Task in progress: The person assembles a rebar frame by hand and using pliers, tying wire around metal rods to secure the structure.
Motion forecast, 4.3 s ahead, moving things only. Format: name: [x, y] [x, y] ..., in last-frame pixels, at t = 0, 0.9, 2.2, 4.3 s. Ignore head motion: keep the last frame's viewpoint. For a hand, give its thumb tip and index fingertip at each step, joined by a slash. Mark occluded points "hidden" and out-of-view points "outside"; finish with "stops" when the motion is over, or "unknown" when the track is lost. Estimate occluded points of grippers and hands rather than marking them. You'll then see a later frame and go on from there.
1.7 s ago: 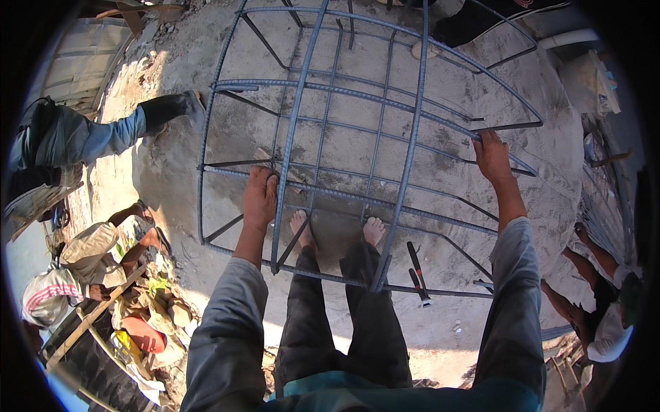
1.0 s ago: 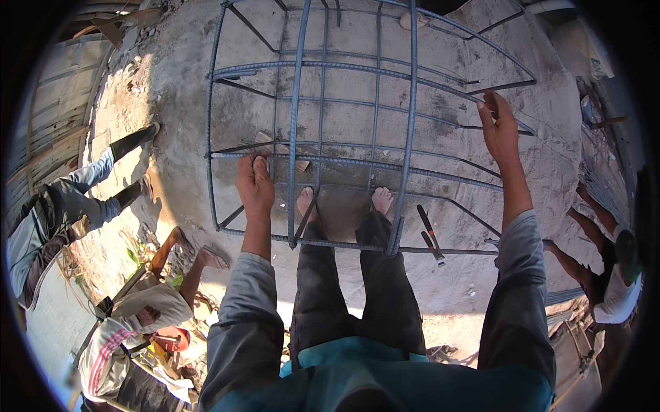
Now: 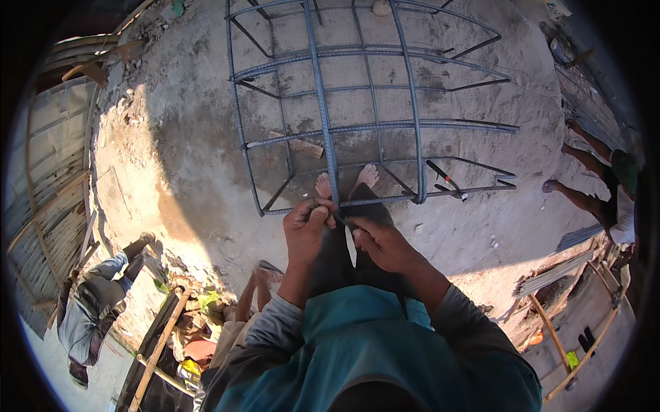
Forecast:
thin dark tie wire: [334, 213] [277, 208] [315, 142] [324, 143]
left hand: [321, 205]/[327, 202] [273, 204]/[279, 202] [319, 131]/[319, 131] [326, 129]/[317, 141]
right hand: [355, 234]/[350, 227] [292, 232]/[284, 230] [315, 150]/[315, 146] [329, 147]/[323, 154]

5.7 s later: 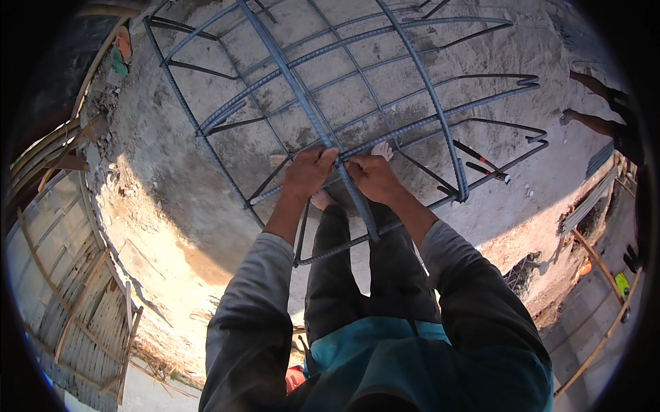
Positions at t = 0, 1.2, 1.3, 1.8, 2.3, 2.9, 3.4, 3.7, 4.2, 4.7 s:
pliers with black and orange handles: [485, 166] [485, 166] [485, 166] [485, 166] [485, 166] [485, 166] [485, 166] [485, 166] [506, 182] [409, 278]
left hand: [336, 151]/[326, 164] [339, 138]/[332, 149] [338, 141]/[332, 146] [337, 141]/[337, 147] [327, 147]/[325, 150] [325, 145]/[327, 148] [326, 142]/[330, 147] [320, 144]/[325, 148] [325, 140]/[329, 147] [333, 139]/[332, 142]
right hand: [350, 166]/[349, 170] [349, 174]/[356, 181] [348, 172]/[354, 174] [332, 177]/[341, 175] [329, 182]/[336, 180] [348, 177]/[343, 164] [347, 173]/[349, 171] [486, 203]/[494, 200] [511, 194]/[514, 183] [411, 296]/[410, 293]

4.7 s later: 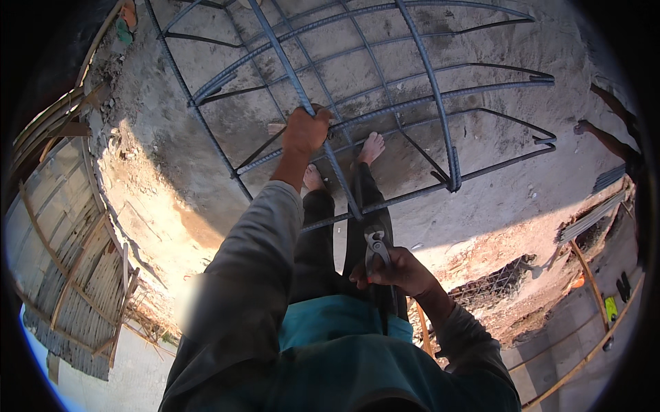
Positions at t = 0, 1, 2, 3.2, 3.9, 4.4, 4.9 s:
pliers with black and orange handles: [379, 263] [383, 146] [368, 150] [375, 122] [367, 120] [367, 129] [373, 140]
thin dark tie wire: hidden [339, 146] [329, 143] [330, 131] [327, 129] [323, 138] [325, 137]
right hand: [383, 280]/[383, 276] [419, 163]/[401, 144] [404, 168]/[392, 151] [408, 136]/[384, 108] [392, 139]/[371, 106] [397, 132]/[381, 122] [405, 153]/[389, 141]

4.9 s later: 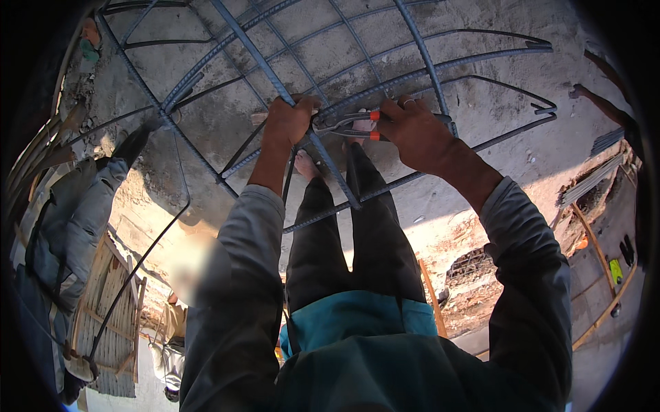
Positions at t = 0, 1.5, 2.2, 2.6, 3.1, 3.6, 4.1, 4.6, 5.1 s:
pliers with black and orange handles: [366, 125] [367, 148] [371, 138] [366, 149] [366, 143] [370, 139] [367, 148] [369, 145] [373, 138]
left hand: [308, 101]/[315, 106] [309, 98]/[299, 102] [308, 95]/[298, 98] [313, 97]/[307, 101] [288, 105]/[289, 102] [305, 134]/[306, 120] [284, 108]/[284, 110] [290, 144]/[285, 129] [308, 147]/[301, 143]
right hand: [402, 135]/[383, 123] [397, 168]/[386, 153] [404, 160]/[383, 140] [389, 179]/[373, 151] [397, 169]/[381, 146] [398, 160]/[381, 139] [396, 172]/[380, 152] [401, 164]/[378, 144] [408, 155]/[382, 135]

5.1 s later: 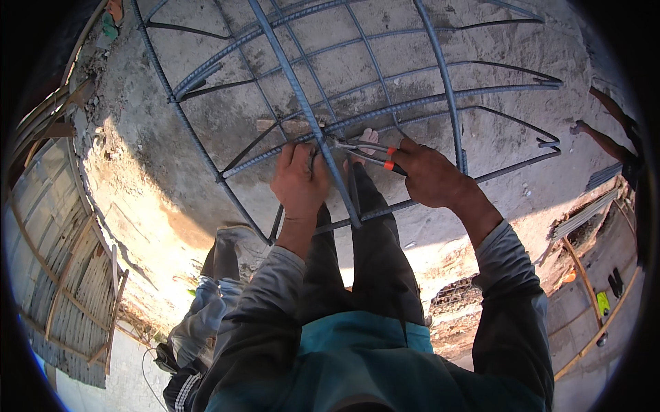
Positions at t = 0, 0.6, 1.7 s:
pliers with black and orange handles: [383, 156] [426, 188] [471, 167]
left hand: [316, 157]/[310, 151] [313, 118]/[311, 118] [337, 122]/[336, 118]
right hand: [416, 176]/[392, 154] [428, 216]/[426, 187] [475, 197]/[475, 188]

